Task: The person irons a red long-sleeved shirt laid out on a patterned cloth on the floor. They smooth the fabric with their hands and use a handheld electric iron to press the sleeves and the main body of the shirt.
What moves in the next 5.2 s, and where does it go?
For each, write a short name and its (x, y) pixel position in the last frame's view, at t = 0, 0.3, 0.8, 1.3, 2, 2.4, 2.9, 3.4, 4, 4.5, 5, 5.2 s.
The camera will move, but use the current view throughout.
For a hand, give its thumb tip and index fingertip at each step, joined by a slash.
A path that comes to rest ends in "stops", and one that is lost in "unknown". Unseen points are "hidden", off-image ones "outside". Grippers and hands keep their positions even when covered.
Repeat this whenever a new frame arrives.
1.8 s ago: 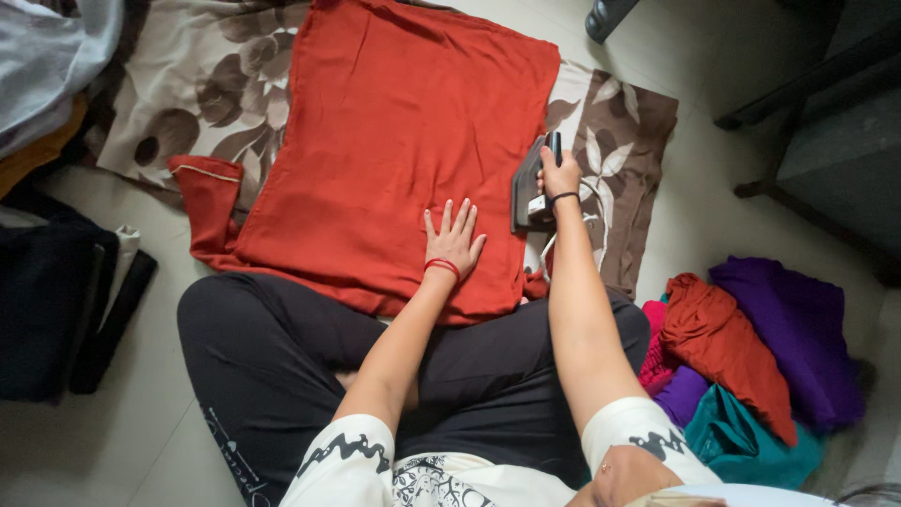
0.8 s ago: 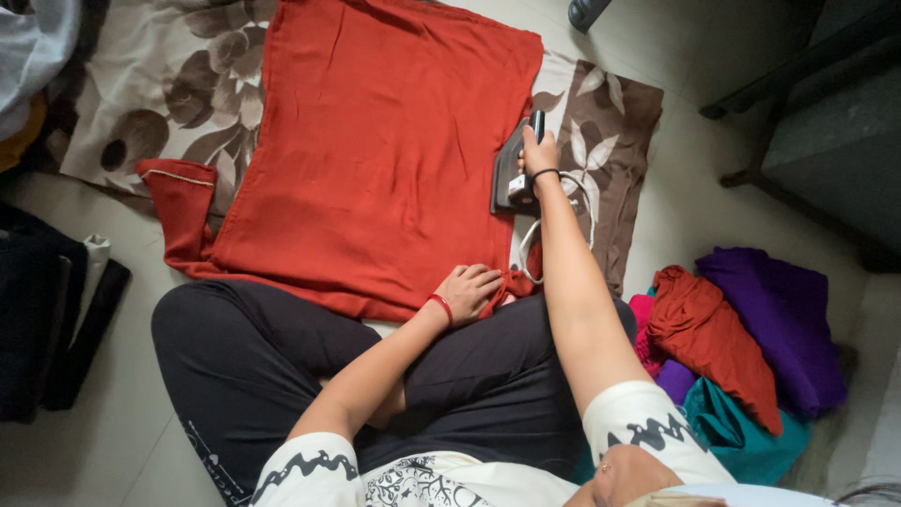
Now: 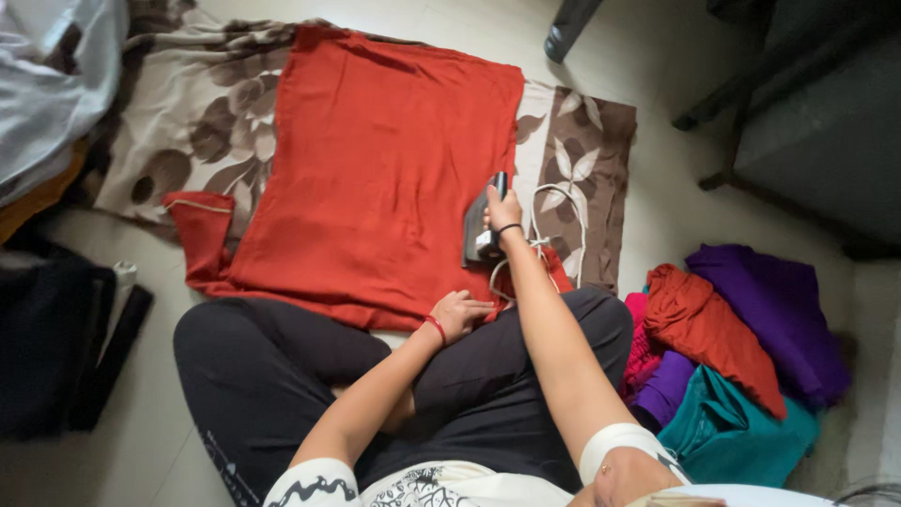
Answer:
black and grey electric iron: (484, 225) (480, 193) (485, 183) (475, 217) (474, 166) (456, 218) (456, 159) (447, 197) (443, 189) (436, 168) (456, 200) (448, 210)
left hand: (474, 321)/(491, 310) (469, 320)/(489, 311) (444, 315)/(468, 301) (397, 246)/(394, 218) (392, 263)/(348, 208) (385, 249)/(336, 208) (340, 218)/(311, 203) (298, 204)/(273, 199) (300, 205)/(291, 199) (303, 198)/(289, 197) (297, 203)/(287, 203) (296, 202)/(285, 201)
right hand: (490, 187)/(494, 196) (489, 156)/(492, 169) (493, 143)/(494, 156) (481, 181)/(485, 191) (482, 131)/(485, 142) (462, 181)/(465, 192) (463, 117)/(466, 131) (444, 161)/(449, 173) (440, 155)/(446, 167) (431, 133)/(438, 145) (436, 180)/(456, 174) (430, 212)/(443, 199)

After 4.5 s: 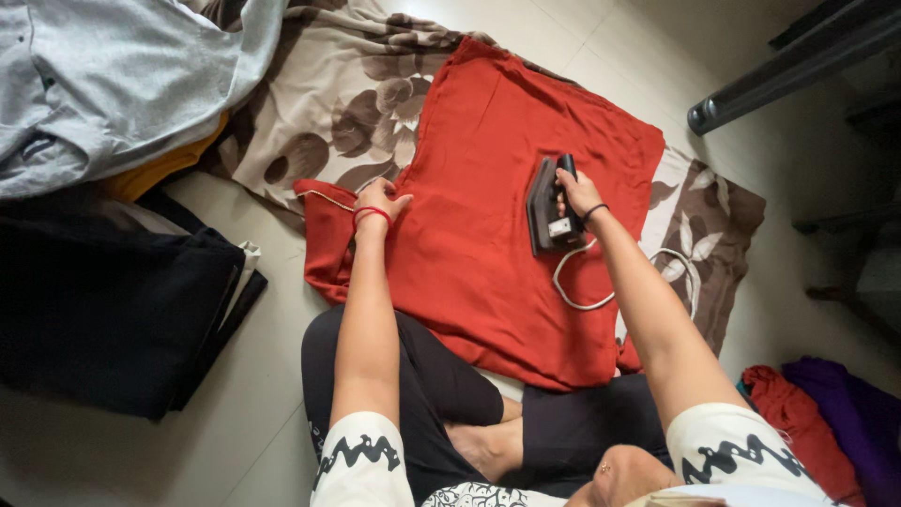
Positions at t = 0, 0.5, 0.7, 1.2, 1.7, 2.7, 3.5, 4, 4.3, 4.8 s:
black and grey electric iron: (552, 207) (574, 252) (564, 260) (541, 233) (520, 222) (458, 215) (465, 193) (470, 199) (456, 181) (445, 171)
left hand: (408, 199)/(391, 193) (395, 199)/(384, 196) (394, 199)/(383, 194) (389, 196)/(380, 188) (390, 198)/(383, 190) (387, 202)/(379, 197) (391, 153)/(396, 157) (408, 148)/(404, 135) (387, 139)/(381, 133) (361, 123)/(360, 124)
right hand: (561, 171)/(561, 183) (564, 227)/(578, 223) (549, 259)/(558, 246) (525, 226)/(534, 209) (502, 214)/(511, 201) (437, 207)/(446, 197) (442, 173)/(459, 173) (448, 188)/(464, 181) (434, 168)/(452, 164) (418, 155)/(444, 156)

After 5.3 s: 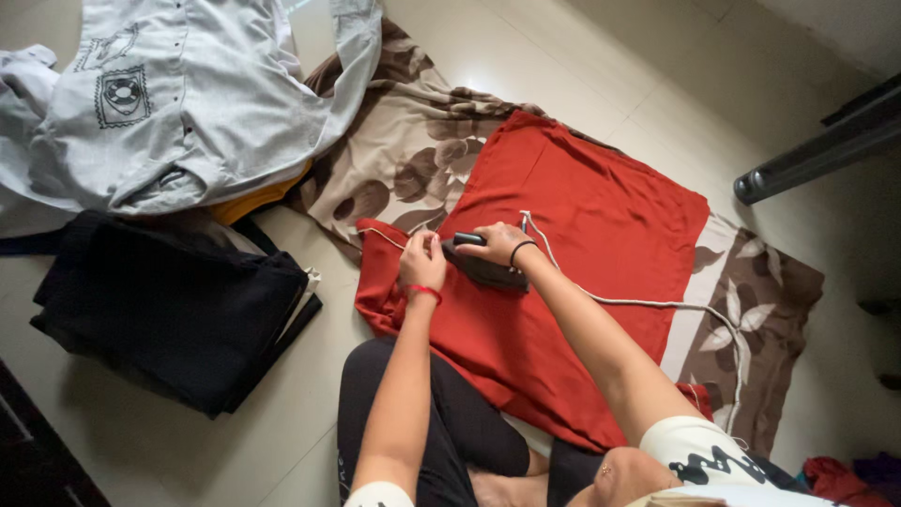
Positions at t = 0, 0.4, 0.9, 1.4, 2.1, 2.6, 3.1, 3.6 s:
black and grey electric iron: (487, 259) (498, 220) (515, 212) (544, 287) (522, 212) (620, 284) (646, 284) (658, 273)
left hand: (434, 237)/(432, 237) (457, 267)/(442, 258) (450, 271)/(441, 263) (440, 246)/(428, 243) (436, 245)/(428, 240) (489, 252)/(485, 231) (500, 279)/(500, 245) (499, 278)/(502, 248)
right hand: (460, 251)/(472, 242) (473, 204)/(489, 203) (495, 191)/(510, 199) (524, 269)/(537, 268) (504, 188)/(520, 196) (618, 251)/(627, 268) (652, 252)/(660, 270) (660, 243)/(664, 260)

